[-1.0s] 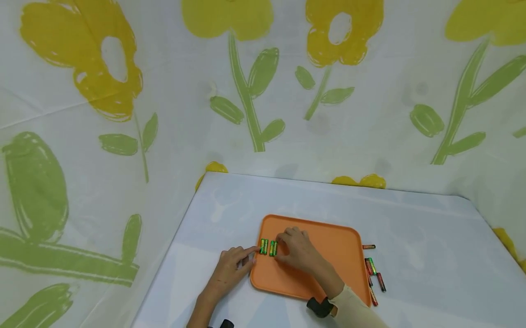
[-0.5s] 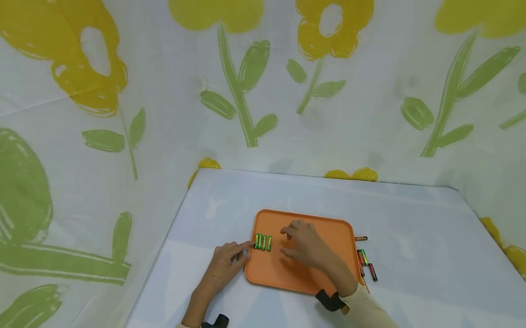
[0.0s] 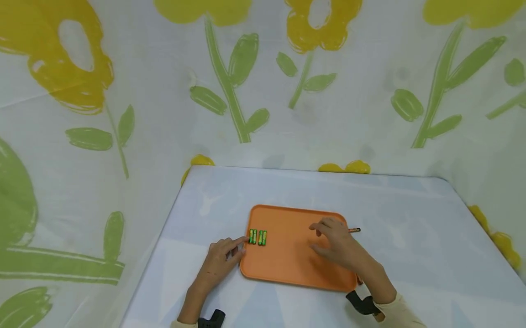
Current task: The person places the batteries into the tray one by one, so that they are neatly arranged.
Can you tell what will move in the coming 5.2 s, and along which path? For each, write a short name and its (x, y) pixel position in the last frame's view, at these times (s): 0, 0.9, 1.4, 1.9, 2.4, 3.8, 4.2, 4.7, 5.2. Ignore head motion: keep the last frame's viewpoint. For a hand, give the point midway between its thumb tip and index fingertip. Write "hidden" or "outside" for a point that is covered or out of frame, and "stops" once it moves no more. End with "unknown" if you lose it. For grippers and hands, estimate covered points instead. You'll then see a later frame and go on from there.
green battery: (358, 249) (358, 249) (359, 248) (361, 248) (354, 244) (331, 243) (330, 244) (325, 243) (310, 244)
right hand: (309, 241) (357, 250) (359, 251) (359, 252) (352, 249) (328, 248) (326, 248) (323, 248) (307, 248)

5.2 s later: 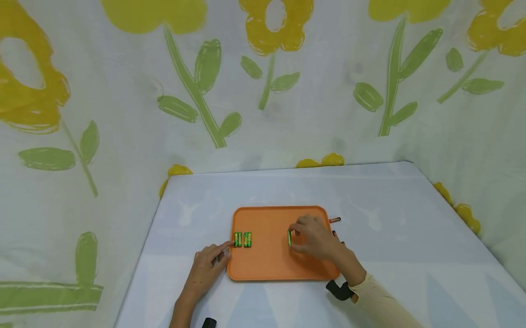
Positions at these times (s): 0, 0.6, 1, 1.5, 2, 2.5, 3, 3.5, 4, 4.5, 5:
green battery: (290, 238) (274, 239) (267, 239) (260, 239) (255, 238) (253, 239) (257, 239) stops
right hand: (288, 243) (272, 243) (263, 244) (256, 244) (252, 244) (250, 243) (264, 238) (298, 236) (319, 238) (334, 240) (336, 239)

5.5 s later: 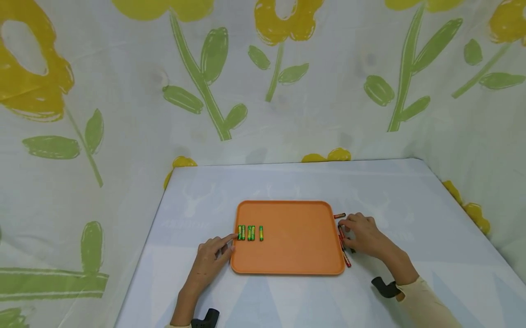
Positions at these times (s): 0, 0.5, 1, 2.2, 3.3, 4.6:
red and black battery: (341, 232) (339, 229) (329, 227) (300, 229) (281, 232) (265, 232)
right hand: (340, 235) (337, 231) (327, 230) (299, 233) (278, 235) (263, 235)

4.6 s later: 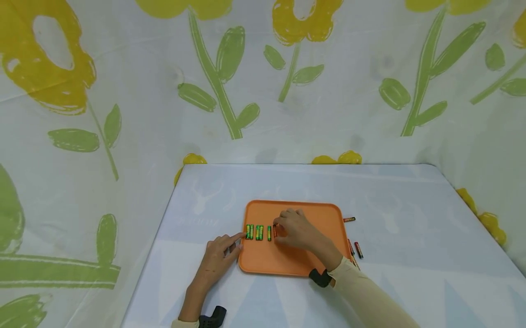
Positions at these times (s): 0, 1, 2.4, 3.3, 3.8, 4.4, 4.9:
red and black battery: (358, 250) (358, 250) (358, 250) (349, 238) (330, 233) (310, 231) (298, 232)
right hand: (272, 235) (289, 232) (358, 249) (348, 245) (329, 238) (309, 237) (296, 237)

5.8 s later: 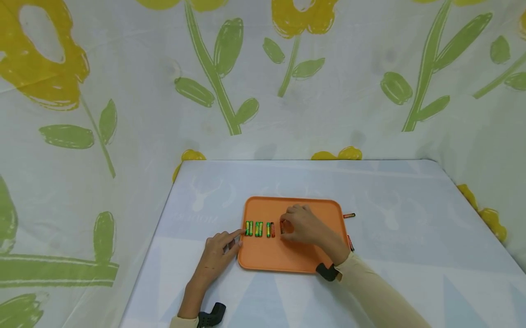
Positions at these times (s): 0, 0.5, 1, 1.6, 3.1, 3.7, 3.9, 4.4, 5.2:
red and black battery: (350, 242) (350, 242) (350, 242) (350, 242) (350, 242) (353, 242) (354, 238) (341, 232) (316, 226)
right hand: (279, 233) (275, 234) (282, 231) (313, 233) (351, 246) (354, 246) (354, 243) (342, 235) (316, 231)

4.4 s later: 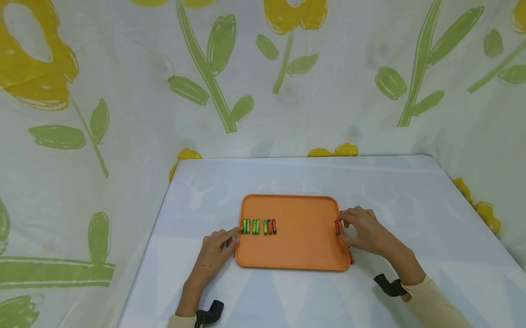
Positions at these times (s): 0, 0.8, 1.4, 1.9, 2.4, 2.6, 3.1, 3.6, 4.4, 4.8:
red and black battery: (337, 228) (312, 223) (301, 224) (289, 224) (284, 225) (282, 225) (280, 226) stops
right hand: (338, 231) (312, 228) (300, 228) (289, 228) (284, 229) (282, 229) (282, 228) (302, 230) (334, 238) (341, 242)

